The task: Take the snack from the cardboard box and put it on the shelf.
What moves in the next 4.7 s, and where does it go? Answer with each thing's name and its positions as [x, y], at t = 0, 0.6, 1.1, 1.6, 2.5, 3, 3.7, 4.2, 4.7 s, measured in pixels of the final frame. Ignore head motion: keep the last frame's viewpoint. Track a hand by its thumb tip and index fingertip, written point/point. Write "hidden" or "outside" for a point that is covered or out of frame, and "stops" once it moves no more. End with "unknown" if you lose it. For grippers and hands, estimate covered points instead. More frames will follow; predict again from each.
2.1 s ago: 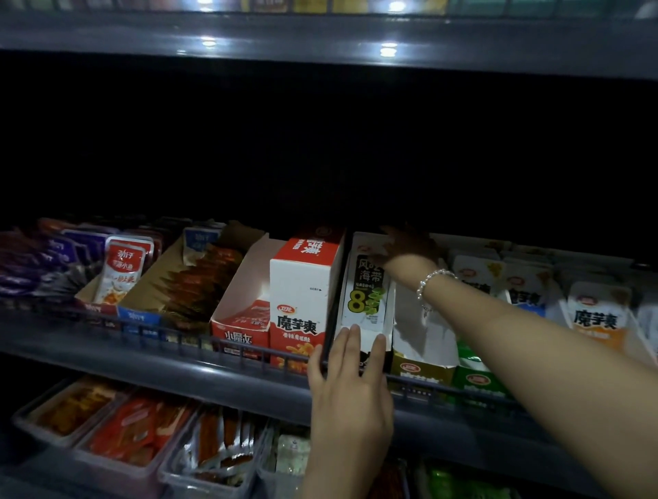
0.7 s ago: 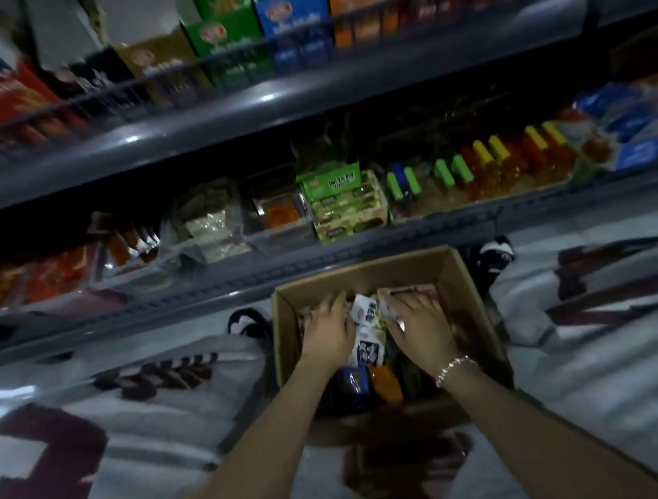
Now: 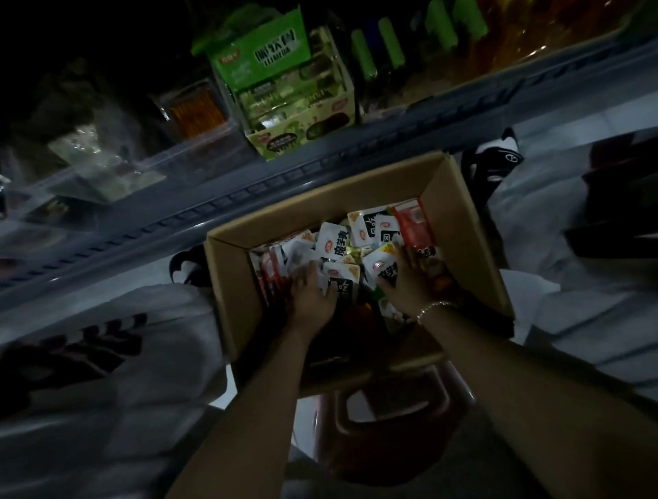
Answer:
bunch of white seaweed snack packets: [341, 282] [321, 269] [333, 283] [340, 277] [320, 268] [287, 242] [195, 140] [165, 73] outside
green konjac snack packet: [381, 269] [363, 273] [357, 270] [358, 265] [362, 273] [363, 272] [315, 214] [290, 158] hidden
left hand: [334, 283]/[311, 260] [324, 282]/[316, 257] [313, 277]/[313, 249] [331, 261]/[312, 247] [318, 252]/[309, 250] [260, 196]/[250, 198] outside [72, 9]/outside unknown
right hand: [377, 276]/[398, 239] [363, 280]/[372, 249] [357, 276]/[373, 241] [351, 274]/[359, 252] [339, 245]/[344, 240] [289, 164]/[310, 163] outside outside unknown

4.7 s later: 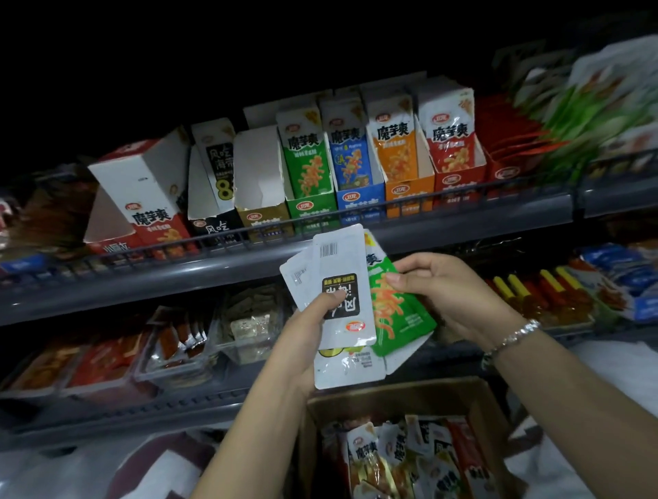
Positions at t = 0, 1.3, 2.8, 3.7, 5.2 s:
bunch of white seaweed snack packets: [340, 303] [241, 212] [297, 209] [297, 220] [305, 220]
green konjac snack packet: [394, 300] [286, 110] [260, 129] stops
left hand: [350, 296]/[356, 292] [250, 202]/[242, 184] [291, 206]/[290, 189] [294, 201]/[293, 194] [298, 215]/[291, 192]
right hand: [384, 280]/[387, 275] [291, 120]/[304, 111] [332, 207]/[332, 184] [319, 188]/[308, 169] [303, 205]/[321, 188]

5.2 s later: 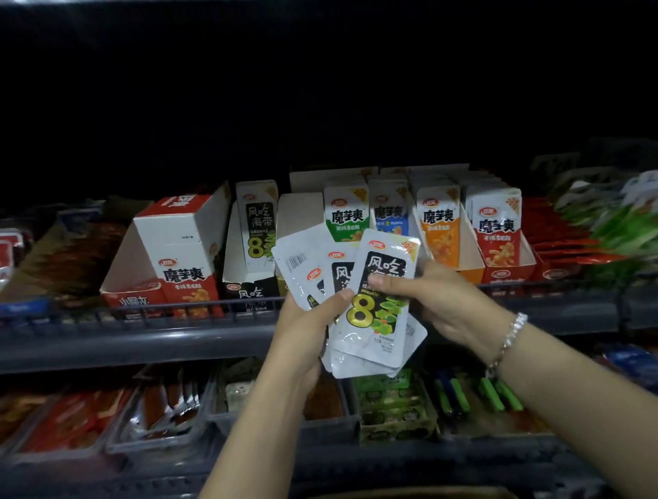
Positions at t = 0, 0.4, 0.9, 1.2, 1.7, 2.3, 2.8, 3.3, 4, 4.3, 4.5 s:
bunch of white seaweed snack packets: [357, 302] [363, 295] [366, 304] [361, 305] [357, 295] [381, 292] [396, 299] [395, 296] [392, 334] [384, 336] [369, 343]
left hand: [352, 296]/[344, 269] [334, 281]/[329, 263] [348, 286]/[335, 265] [350, 291]/[342, 268] [322, 292]/[324, 269] [335, 286]/[342, 274] [354, 335]/[364, 290] [320, 283]/[333, 289] [274, 284]/[224, 291] [314, 295]/[304, 271] [323, 273]/[316, 271]
right hand: [365, 291]/[372, 267] [390, 289]/[392, 263] [388, 305]/[380, 280] [373, 304]/[359, 285] [379, 294]/[373, 275] [405, 272]/[401, 250] [413, 281]/[401, 259] [405, 287]/[410, 261] [398, 335]/[385, 305] [385, 333]/[367, 313] [370, 340]/[352, 320]

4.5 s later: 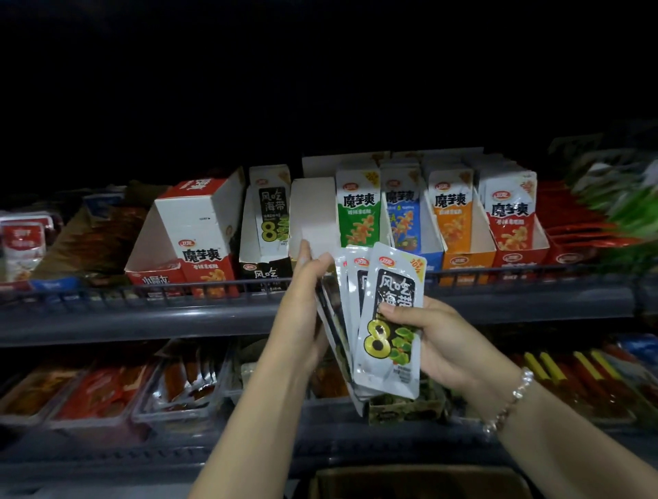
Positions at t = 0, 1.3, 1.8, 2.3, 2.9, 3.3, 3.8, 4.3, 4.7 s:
bunch of white seaweed snack packets: [378, 321] [328, 281] [321, 279] [325, 295] [306, 265] [291, 257] [282, 195] [269, 165] [263, 208]
left hand: [334, 252]/[327, 253] [321, 250]/[298, 240] [322, 245]/[271, 231] [309, 238]/[282, 224] [309, 249]/[291, 236] [290, 236]/[279, 221] [281, 232]/[268, 219] [266, 242]/[250, 217] [277, 273]/[269, 225]
right hand: [379, 317]/[361, 298] [369, 288]/[359, 282] [354, 292]/[351, 275] [348, 294]/[343, 286] [330, 269]/[333, 271] [292, 273]/[291, 256] [274, 220]/[276, 209] [262, 171]/[268, 165] [259, 207]/[272, 195]

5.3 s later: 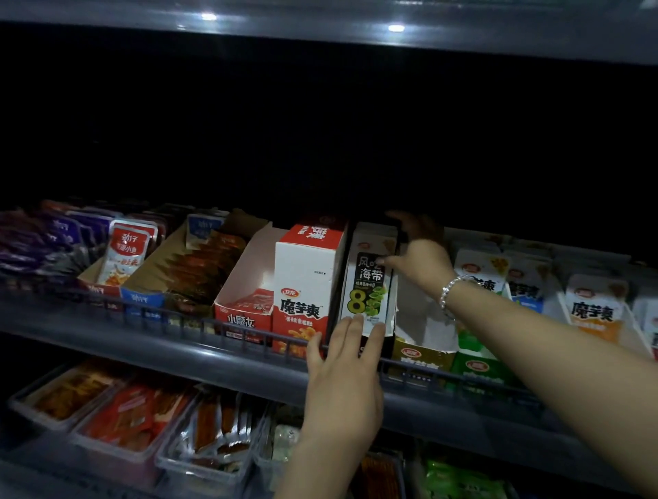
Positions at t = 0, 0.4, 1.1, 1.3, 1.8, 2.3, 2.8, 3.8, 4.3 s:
bunch of white seaweed snack packets: [368, 283] [369, 285] [401, 302] stops
left hand: [376, 360]/[381, 300] [374, 362]/[381, 298] outside outside outside outside outside outside outside
right hand: [377, 260]/[388, 217] [380, 257]/[396, 253] outside outside outside outside outside outside outside

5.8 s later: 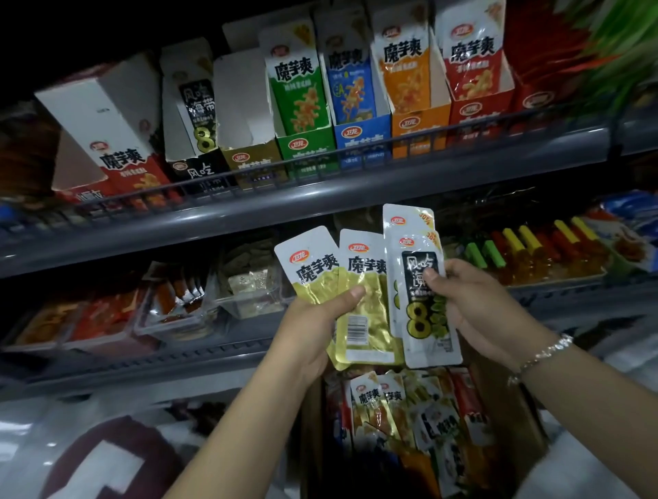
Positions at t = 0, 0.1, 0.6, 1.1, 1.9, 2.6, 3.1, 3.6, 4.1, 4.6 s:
pair of white seaweed snack packets: [422, 287] [416, 287] [408, 291] [406, 295] [422, 287] [411, 285] [389, 242] [293, 163] [221, 64] [206, 106]
gold konjac snack packets: [344, 298] [345, 298] [351, 292] [345, 291] [348, 295] [360, 290] [331, 243] [228, 160] [187, 187] [209, 188]
left hand: [365, 295]/[360, 279] [367, 292]/[361, 279] [360, 290]/[358, 285] [332, 274]/[328, 268] [342, 267]/[371, 278] [392, 278]/[383, 256] [378, 254]/[354, 217] [274, 171]/[243, 129] [200, 170]/[178, 158] [209, 172]/[198, 160]
right hand: [419, 270]/[413, 268] [416, 272]/[410, 267] [408, 277]/[405, 268] [405, 281]/[401, 271] [420, 268]/[416, 260] [410, 250]/[445, 279] [371, 211]/[402, 226] [264, 133]/[247, 64] [194, 28]/[227, 14] [176, 93]/[188, 47]

